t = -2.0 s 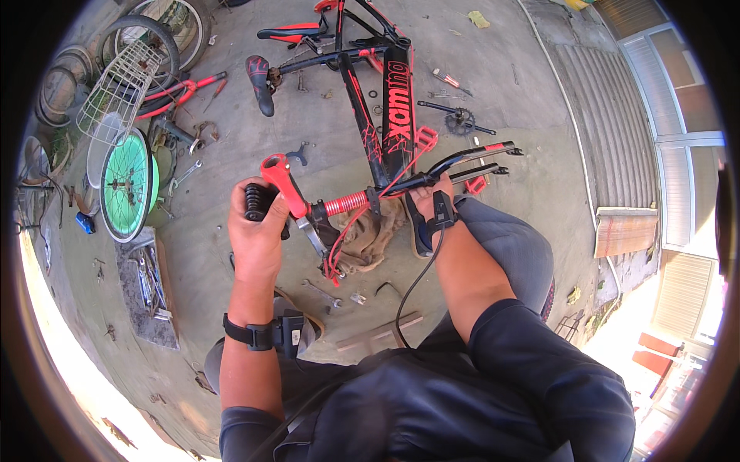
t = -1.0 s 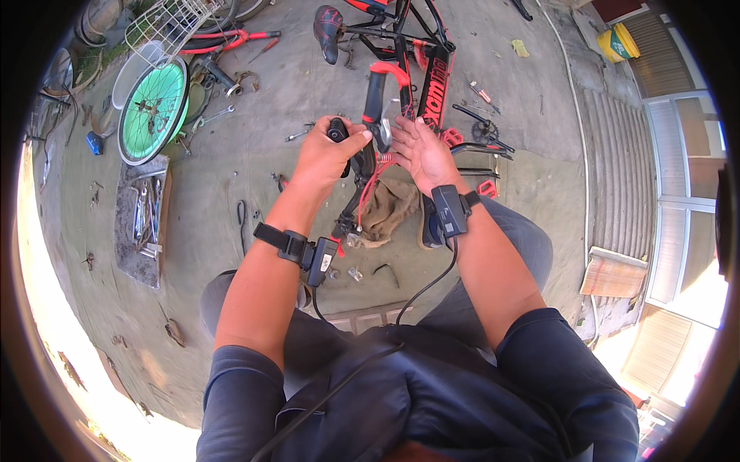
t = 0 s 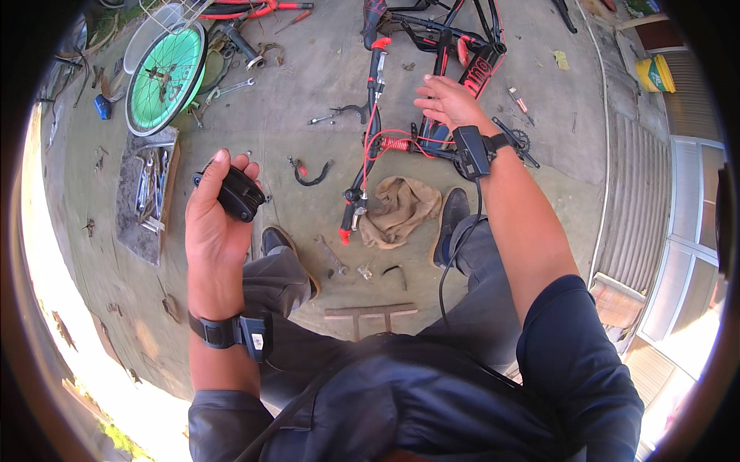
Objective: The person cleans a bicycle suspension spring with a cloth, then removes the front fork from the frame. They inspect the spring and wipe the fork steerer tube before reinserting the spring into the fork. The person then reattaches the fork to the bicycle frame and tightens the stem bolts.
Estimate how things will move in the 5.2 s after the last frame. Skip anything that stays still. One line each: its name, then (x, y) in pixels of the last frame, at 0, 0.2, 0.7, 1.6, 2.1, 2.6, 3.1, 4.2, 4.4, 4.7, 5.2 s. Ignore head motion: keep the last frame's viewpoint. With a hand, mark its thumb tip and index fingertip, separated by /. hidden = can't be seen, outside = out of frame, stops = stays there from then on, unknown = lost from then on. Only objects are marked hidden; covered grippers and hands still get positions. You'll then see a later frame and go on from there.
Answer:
black folding hex key set: (235, 192) (221, 193) (213, 183) (217, 174) (219, 180) (228, 183) (246, 189) (372, 228) (371, 228) (369, 231) (384, 239)
black and red bicycle frame with handlebar and fork: (453, 113) (453, 113) (456, 99) (445, 98) (453, 73) (465, 83) (484, 100) stops
left hand: (218, 154)/(227, 151) (200, 162)/(211, 155) (197, 158)/(206, 152) (203, 145)/(210, 142) (209, 144)/(212, 140) (223, 147)/(223, 143) (240, 152)/(239, 146) (400, 242)/(364, 198) (398, 245)/(361, 201) (399, 249)/(366, 203) (406, 259)/(382, 194)
right hand: (425, 75)/(421, 81) (393, 63)/(396, 71) (377, 52)/(379, 57) (390, 36)/(392, 48) (488, 26)/(494, 43) (471, 106)/(473, 99) (532, 117)/(528, 89) (404, 227)/(399, 209) (398, 221)/(396, 208) (390, 228)/(387, 210) (409, 215)/(400, 211)

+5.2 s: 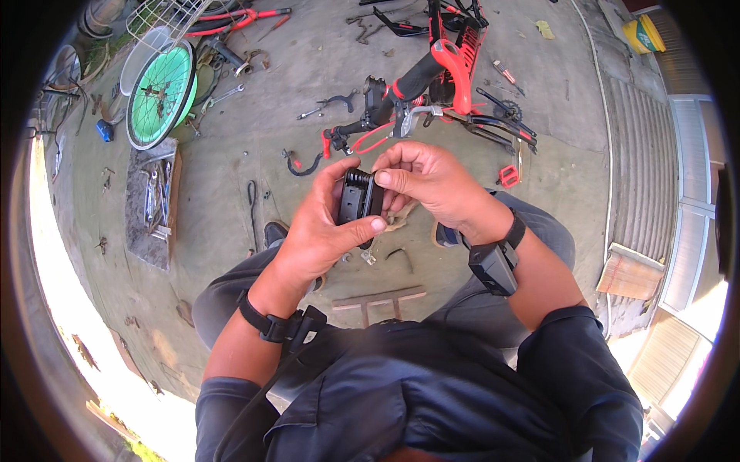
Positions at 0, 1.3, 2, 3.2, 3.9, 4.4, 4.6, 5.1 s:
black folding hex key set: (360, 202) (349, 187) (350, 192) (343, 187) (350, 201) (416, 189) (535, 110) (471, 73)
left hand: (383, 219)/(357, 162) (323, 173)/(363, 174) (327, 176)/(358, 178) (354, 202)/(355, 190) (356, 226)/(367, 196) (385, 225)/(427, 183) (409, 160)/(419, 151) (412, 44)/(392, 30)
right hand: (379, 174)/(374, 173) (354, 213)/(358, 150) (363, 217)/(361, 152) (370, 215)/(360, 156) (369, 179)/(347, 165) (420, 189)/(390, 170) (533, 107)/(518, 79) (470, 81)/(467, 59)

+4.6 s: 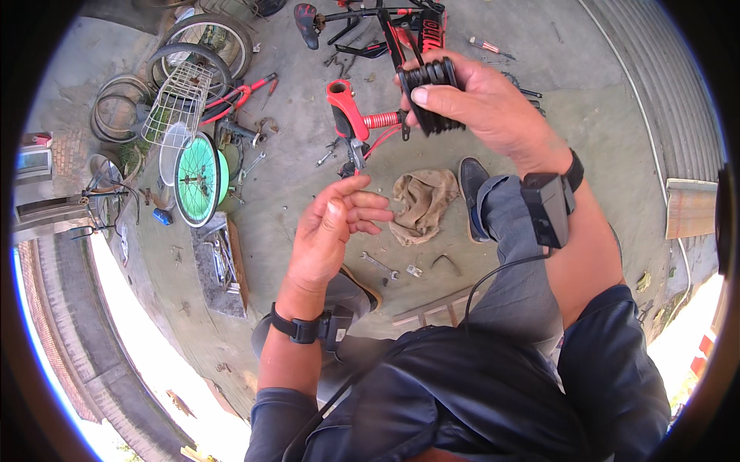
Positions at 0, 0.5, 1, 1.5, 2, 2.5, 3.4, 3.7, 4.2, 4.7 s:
black folding hex key set: (434, 96) (402, 81) (394, 85) (395, 83) (379, 69) (382, 80) (388, 72) (386, 70) (380, 66) (379, 77)
left hand: (333, 199)/(367, 179) (308, 104)/(306, 91) (321, 103)/(316, 85) (327, 104)/(320, 85) (333, 103)/(323, 86) (331, 104)/(321, 85) (337, 106)/(327, 86) (334, 103)/(324, 84) (336, 109)/(324, 91) (324, 110)/(336, 97)
right hand: (424, 97)/(403, 77) (404, 89)/(393, 70) (393, 91)/(384, 77) (396, 97)/(388, 83) (381, 77)/(365, 59) (379, 92)/(368, 73) (385, 85)/(373, 65) (375, 88)/(364, 64) (379, 85)/(362, 60) (369, 99)/(363, 73)

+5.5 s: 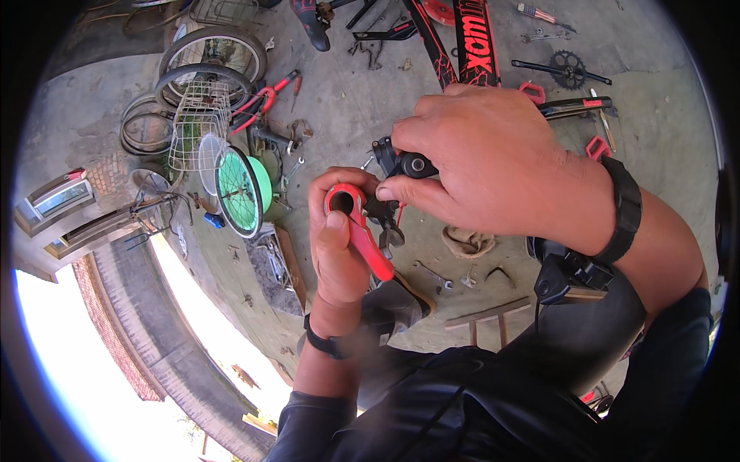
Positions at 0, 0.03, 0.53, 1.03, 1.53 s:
black folding hex key set: (416, 164) (417, 164) (415, 154) (413, 144) (435, 144)
black and red bicycle frame with handlebar and fork: (472, 64) (471, 63) (462, 67) (459, 73) (455, 59)
left hand: (336, 214)/(355, 174) (339, 215)/(357, 175) (335, 205)/(357, 168) (340, 189)/(364, 162) (353, 175)/(370, 153)
right hand: (407, 191)/(417, 147) (413, 193)/(425, 150) (401, 167)/(406, 138) (400, 142)/(407, 142) (382, 126)/(417, 160)

